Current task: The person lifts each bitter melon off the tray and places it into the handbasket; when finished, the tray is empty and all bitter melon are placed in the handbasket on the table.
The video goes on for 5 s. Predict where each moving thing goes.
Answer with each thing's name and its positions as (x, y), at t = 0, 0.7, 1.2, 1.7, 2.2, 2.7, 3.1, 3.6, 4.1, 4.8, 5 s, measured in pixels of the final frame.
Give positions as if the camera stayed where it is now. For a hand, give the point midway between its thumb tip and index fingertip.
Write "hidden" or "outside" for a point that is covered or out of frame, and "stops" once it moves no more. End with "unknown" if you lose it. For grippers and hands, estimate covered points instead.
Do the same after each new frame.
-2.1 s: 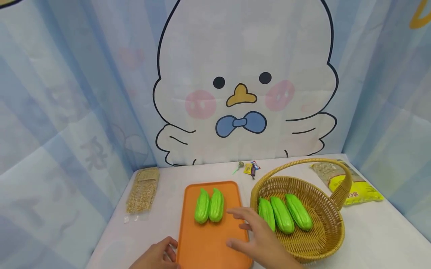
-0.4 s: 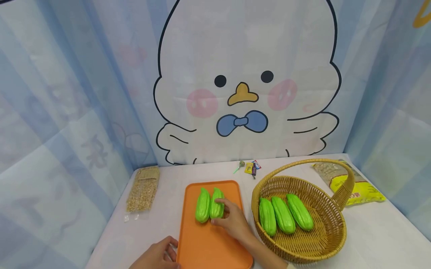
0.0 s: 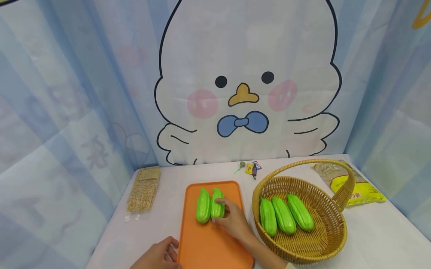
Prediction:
green bitter melon: (218, 204) (218, 204) (216, 201) (213, 210) (227, 221) (252, 229) (281, 228) (292, 214) (283, 209) (278, 208) (277, 208)
right hand: (214, 209) (215, 207) (215, 206) (214, 218) (230, 229) (258, 236) (287, 236) (296, 222) (284, 212) (279, 214) (278, 215)

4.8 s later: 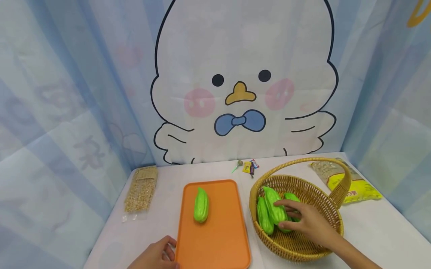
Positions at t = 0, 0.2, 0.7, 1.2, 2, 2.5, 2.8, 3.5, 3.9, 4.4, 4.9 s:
right hand: (276, 213) (275, 213) (274, 213) (275, 212) (281, 207) (258, 228) (230, 226) (201, 207) (198, 206) (197, 210) (198, 211)

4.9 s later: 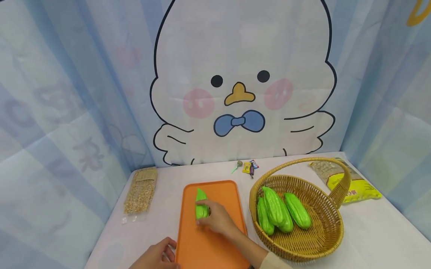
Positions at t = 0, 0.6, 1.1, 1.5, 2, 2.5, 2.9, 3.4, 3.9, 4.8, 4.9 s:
green bitter melon: (202, 205) (200, 204) (195, 205) (197, 211) (236, 215) (286, 229) (309, 226) (305, 210) (296, 204) stops
right hand: (198, 212) (197, 210) (192, 213) (197, 219) (239, 224) (297, 239) (316, 232) (308, 215) (296, 209) (293, 211) (293, 211)

